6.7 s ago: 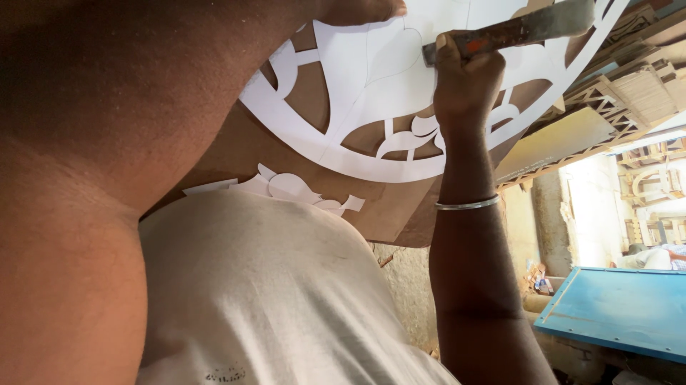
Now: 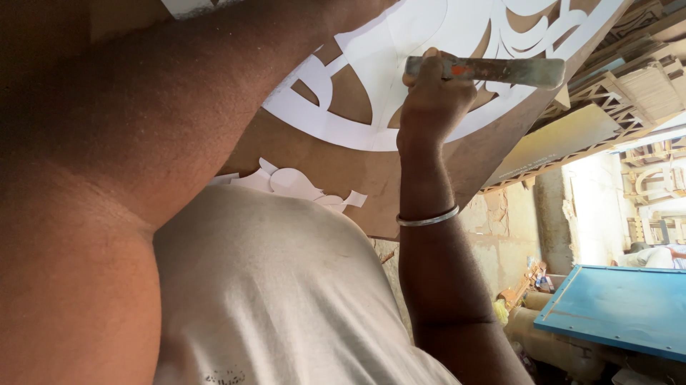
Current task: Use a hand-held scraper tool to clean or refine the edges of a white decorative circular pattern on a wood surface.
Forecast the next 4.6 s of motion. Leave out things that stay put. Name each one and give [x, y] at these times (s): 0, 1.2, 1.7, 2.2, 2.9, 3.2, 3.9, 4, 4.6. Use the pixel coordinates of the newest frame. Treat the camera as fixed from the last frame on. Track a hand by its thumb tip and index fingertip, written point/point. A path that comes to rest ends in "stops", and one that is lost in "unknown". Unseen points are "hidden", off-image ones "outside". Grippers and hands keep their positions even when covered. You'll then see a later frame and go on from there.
flat metal scraper blade: [486, 71] [475, 71] [469, 77] [458, 82] [463, 102] [445, 93] [447, 126] stops
heart-shaped white paper cutout: [420, 24] [420, 24] [420, 24] [420, 24] [420, 24] [420, 24] [437, 46] stops
right hand: [433, 52]/[417, 62] [421, 64]/[410, 70] [413, 70]/[407, 75] [407, 78]/[400, 81] [421, 76]/[416, 73] [404, 80]/[396, 86] [413, 99]/[408, 93] [411, 99]/[407, 93] [407, 103]/[404, 97]

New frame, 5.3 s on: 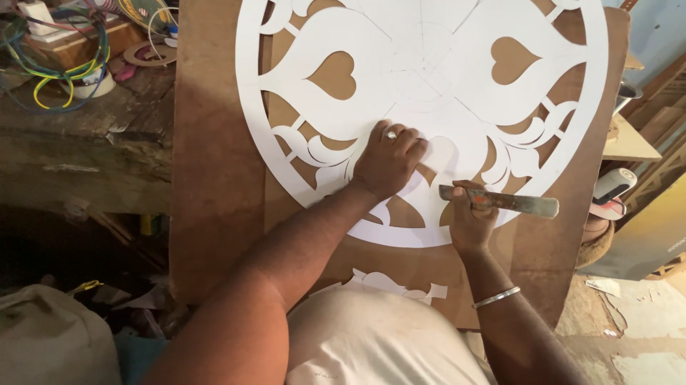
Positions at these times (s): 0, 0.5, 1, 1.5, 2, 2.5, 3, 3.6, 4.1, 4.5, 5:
flat metal scraper blade: [498, 200] [496, 205] [494, 207] [496, 208] [495, 209] [495, 208] [493, 208] [498, 210] [501, 217] [517, 239] [534, 240]
white circular decorative paper pattern: [423, 75] [423, 75] [423, 75] [423, 75] [423, 75] [423, 75] [423, 75] [423, 75] [423, 75] [415, 125] [399, 147]
heart-shaped white paper cutout: [438, 154] [439, 157] [437, 161] [437, 161] [437, 161] [438, 162] [401, 184] [402, 291] stops
left hand: [415, 153]/[421, 141] [424, 153]/[435, 143] [424, 158]/[437, 147] [425, 159]/[431, 149] [427, 157]/[432, 150] [422, 156]/[435, 151] [393, 191]/[404, 178] [422, 241]/[413, 216] [427, 190]/[424, 155] [421, 216]/[419, 176] [423, 219]/[422, 183]
right hand: [457, 189]/[454, 186] [454, 195]/[452, 191] [454, 197]/[452, 192] [454, 196]/[452, 194] [454, 197]/[453, 193] [454, 197]/[451, 195] [452, 198]/[450, 195] [456, 200]/[454, 197] [459, 206]/[458, 203] [470, 225]/[469, 220] [482, 219]/[483, 215]

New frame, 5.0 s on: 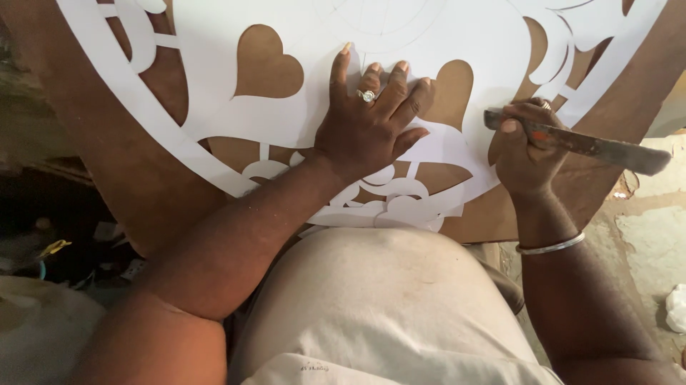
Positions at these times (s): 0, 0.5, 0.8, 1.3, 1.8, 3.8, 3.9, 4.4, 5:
flat metal scraper blade: [576, 141] [570, 145] [527, 178] [520, 179] [520, 180] [482, 199] [482, 199] [484, 196] [508, 184]
white circular decorative paper pattern: [381, 32] [388, 27] [418, 30] [429, 45] [429, 45] [429, 45] [429, 45] [429, 45] outside
left hand: [426, 130]/[424, 80] [425, 126]/[428, 77] [414, 134]/[431, 89] [411, 131]/[423, 80] [435, 88]/[424, 81] unknown
right hand: [506, 119]/[507, 112] [504, 124]/[503, 117] [475, 151]/[474, 142] [469, 150]/[466, 142] [467, 150]/[466, 144] [432, 172]/[432, 163] [430, 174]/[432, 164] [431, 171]/[432, 162] [468, 159]/[465, 140]

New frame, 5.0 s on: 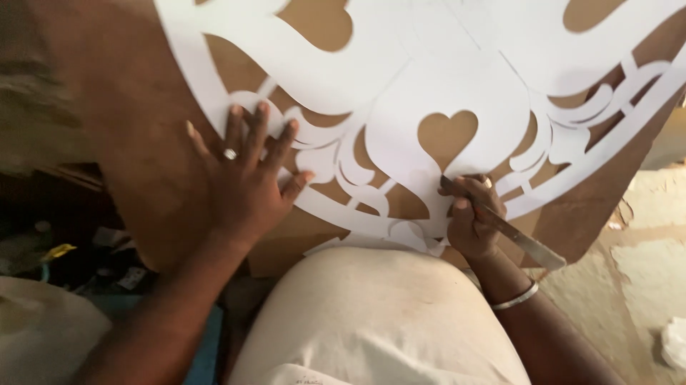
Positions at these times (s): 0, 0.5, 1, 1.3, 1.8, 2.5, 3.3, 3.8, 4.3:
flat metal scraper blade: [502, 225] [503, 205] [513, 200] [555, 219] [519, 166] [475, 140] [518, 144] [521, 137] [525, 131]
white circular decorative paper pattern: [456, 37] [469, 17] [468, 14] [461, 27] [451, 26] outside outside outside outside
left hand: [314, 173]/[296, 119] [313, 199]/[291, 146] [317, 209]/[289, 155] [316, 206]/[285, 151] [324, 193]/[288, 137] [347, 214]/[322, 164] [362, 141]/[362, 84] [372, 139]/[373, 78] [379, 137]/[375, 76]
right hand: [463, 196]/[461, 177] [465, 177]/[464, 160] [473, 178]/[471, 159] [556, 202]/[561, 168] [516, 156]/[550, 118] [475, 128]/[500, 85] [506, 132]/[524, 92] [515, 126]/[537, 85] [518, 114]/[549, 73]

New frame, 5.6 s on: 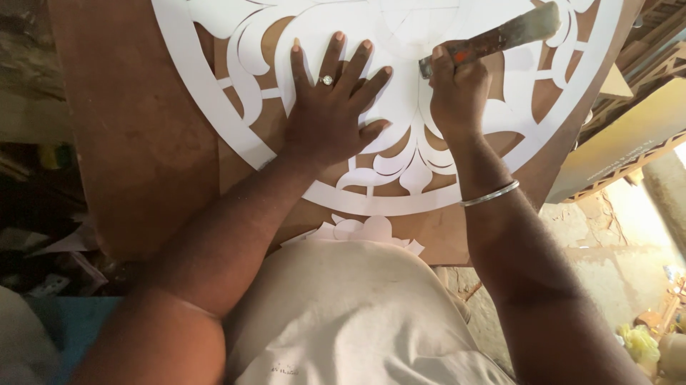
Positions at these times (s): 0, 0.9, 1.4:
flat metal scraper blade: [490, 42] [494, 41] [491, 24]

